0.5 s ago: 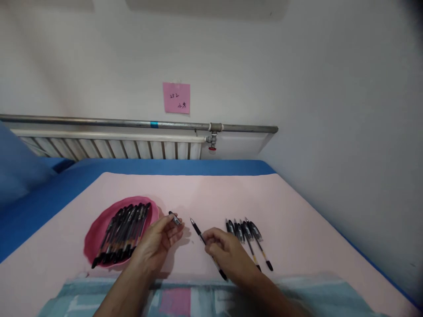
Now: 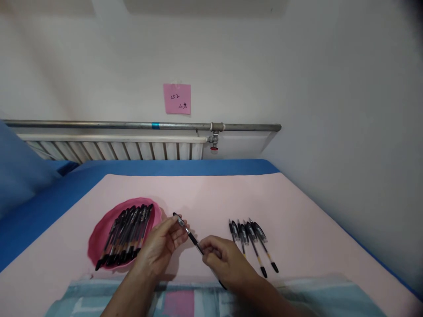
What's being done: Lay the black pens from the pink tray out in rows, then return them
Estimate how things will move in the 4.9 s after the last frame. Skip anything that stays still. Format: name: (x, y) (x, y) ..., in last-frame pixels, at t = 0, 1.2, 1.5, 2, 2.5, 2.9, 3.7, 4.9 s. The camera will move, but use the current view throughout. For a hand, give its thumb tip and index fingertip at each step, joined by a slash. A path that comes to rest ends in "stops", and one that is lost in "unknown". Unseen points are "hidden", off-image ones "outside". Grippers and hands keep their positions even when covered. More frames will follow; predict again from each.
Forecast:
black gel pen: (201, 251) (206, 260) (162, 232) (131, 228) (129, 232) hidden hidden hidden
black gel pen: (234, 238) (234, 238) (234, 238) (234, 238) (236, 251) (234, 240) (208, 265) (209, 273)
clear and black pen cap: (179, 220) (193, 229) (156, 208) (131, 208) hidden hidden hidden hidden
clear and black pen cap: (235, 230) (235, 230) (235, 230) (235, 230) (235, 230) (235, 230) (232, 226) (224, 223)
left hand: (178, 217)/(180, 217) (197, 226)/(198, 227) (159, 205)/(158, 207) (136, 207)/(131, 208) (135, 207)/(133, 208) (181, 224)/(180, 220) (205, 236)/(206, 245) (215, 244)/(222, 254)
right hand: (206, 258)/(200, 256) (205, 253)/(205, 249) (218, 228)/(217, 231) (242, 218)/(241, 221) (239, 238)/(239, 246) (236, 247)/(229, 244) (235, 227)/(236, 230) (226, 222)/(226, 217)

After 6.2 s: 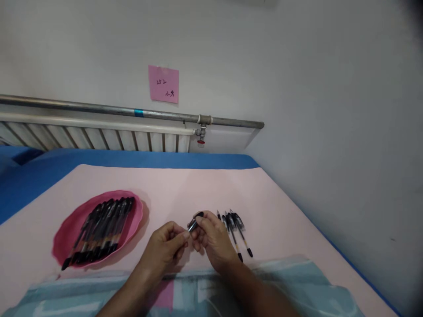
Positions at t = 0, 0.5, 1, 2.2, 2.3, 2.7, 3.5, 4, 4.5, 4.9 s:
black gel pen: (180, 244) (111, 213) (107, 220) hidden hidden hidden hidden hidden hidden hidden
black gel pen: (221, 221) (221, 221) (221, 221) (175, 258) (175, 260) (177, 260) (183, 254) (183, 250) stops
clear and black pen cap: (195, 222) (120, 191) (113, 207) hidden hidden hidden hidden hidden hidden hidden
clear and black pen cap: (224, 222) hidden hidden (226, 219) (224, 221) (219, 225) (205, 221) (199, 228) stops
left hand: (195, 230)/(187, 238) (119, 203)/(116, 201) (115, 212)/(110, 222) (186, 224)/(190, 234) (189, 226)/(192, 235) (192, 231)/(198, 237) (197, 239)/(202, 249) (198, 240)/(197, 254) (195, 237)/(194, 248) (193, 237)/(194, 250)
right hand: (198, 216)/(197, 222) (224, 203)/(224, 201) (229, 218)/(225, 222) (230, 219)/(228, 222) (227, 223)/(225, 224) (223, 226)/(220, 226) (204, 218)/(203, 211) (200, 221)/(198, 220) (199, 218)/(200, 223) (197, 219)/(197, 226)

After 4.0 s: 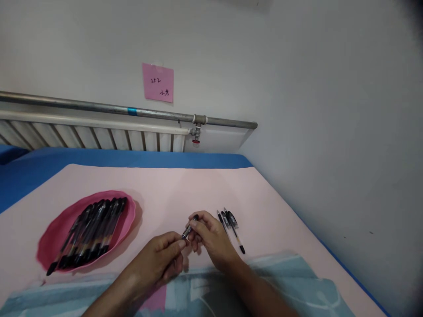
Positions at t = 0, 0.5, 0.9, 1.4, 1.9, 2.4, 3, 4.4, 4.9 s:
black gel pen: (174, 249) (174, 247) (174, 246) (113, 211) (85, 225) hidden hidden hidden hidden
black gel pen: (223, 225) (223, 225) (223, 225) (223, 225) (221, 237) (188, 243) (171, 257) (176, 253) (172, 252)
clear and black pen cap: (190, 226) (190, 224) (190, 225) (125, 193) hidden hidden hidden hidden hidden
clear and black pen cap: (225, 219) (225, 219) (225, 219) (225, 219) (225, 219) (225, 219) hidden (195, 223) (190, 227)
left hand: (189, 238)/(187, 253) (186, 236)/(186, 247) (184, 236)/(185, 249) (118, 204)/(119, 205) (91, 214)/(93, 217) (120, 209)/(119, 214) (179, 230)/(179, 230) (190, 246)/(190, 252) (186, 241)/(181, 254)
right hand: (191, 220)/(189, 219) (191, 217)/(192, 222) (188, 218)/(188, 225) (223, 209)/(221, 214) (225, 223)/(220, 225) (199, 229)/(195, 225) (222, 216)/(220, 217) (198, 220)/(195, 214) (192, 223)/(190, 217)

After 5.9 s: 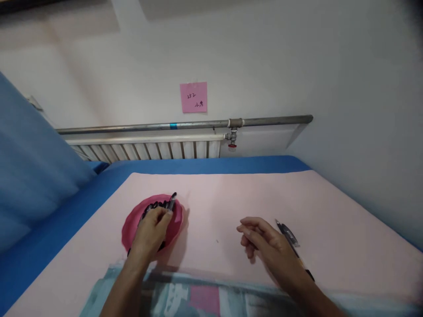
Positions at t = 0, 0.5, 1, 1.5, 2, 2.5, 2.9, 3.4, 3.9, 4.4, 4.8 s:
black gel pen: (295, 251) (295, 251) (281, 247) (228, 263) (233, 273) (241, 272) (238, 277) (236, 272) (221, 253) (142, 219) (133, 236)
clear and black pen cap: (290, 235) (290, 235) (290, 235) (274, 230) (267, 231) (257, 236) (252, 243) (249, 246) (234, 231) (149, 203) (144, 206)
right hand: (243, 225)/(240, 223) (300, 218)/(296, 218) (289, 262)/(284, 259) (273, 231)/(272, 237) (269, 226)/(265, 219) (256, 232)/(254, 223) (251, 240)/(247, 233) (247, 239)/(243, 237) (249, 233)/(242, 228) (242, 239)/(239, 241) (240, 246)/(238, 248)

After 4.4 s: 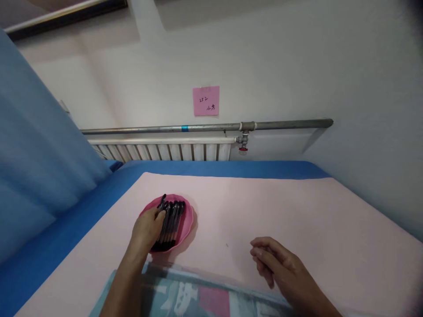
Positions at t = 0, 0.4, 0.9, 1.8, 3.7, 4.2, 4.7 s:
black gel pen: (156, 217) (146, 232) (147, 222) (151, 225) stops
clear and black pen cap: (162, 202) (157, 204) (152, 207) (155, 211) stops
left hand: (163, 209)/(165, 216) (151, 215)/(149, 223) (147, 216)/(147, 212) (149, 219)/(152, 214) (200, 212)/(206, 238) (200, 210)/(206, 235) unknown
right hand: (254, 245)/(250, 246) (252, 251)/(249, 253) (251, 253)/(248, 257) (250, 256)/(250, 262) unknown

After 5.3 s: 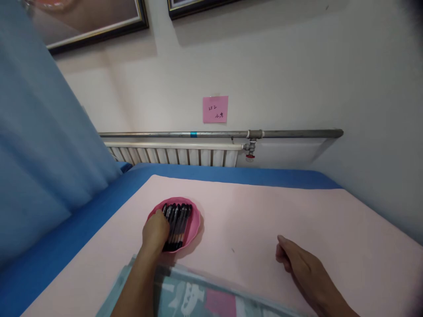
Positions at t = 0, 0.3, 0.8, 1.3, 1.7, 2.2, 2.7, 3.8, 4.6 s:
black gel pen: (163, 222) (159, 218) (222, 237) (238, 232) (243, 236) (252, 245) (254, 243) (209, 246) (207, 244)
clear and black pen cap: (165, 210) (163, 206) (228, 218) (239, 213) (245, 217) (253, 224) (253, 224) (255, 219) (230, 234)
left hand: (161, 215)/(164, 215) (160, 213)/(163, 210) (227, 222)/(228, 230) (242, 220)/(240, 224) (246, 224)/(249, 229) (258, 230)/(255, 239) (261, 231)/(257, 236) (213, 236)/(213, 239) (240, 289)/(244, 287)
right hand: (278, 235)/(284, 260) (281, 238)/(285, 262) (255, 229)/(260, 245) (255, 213)/(252, 224) (250, 212)/(242, 219) (257, 215)/(247, 221) (256, 212)/(248, 221) (255, 210)/(250, 217) (228, 231)/(228, 236)

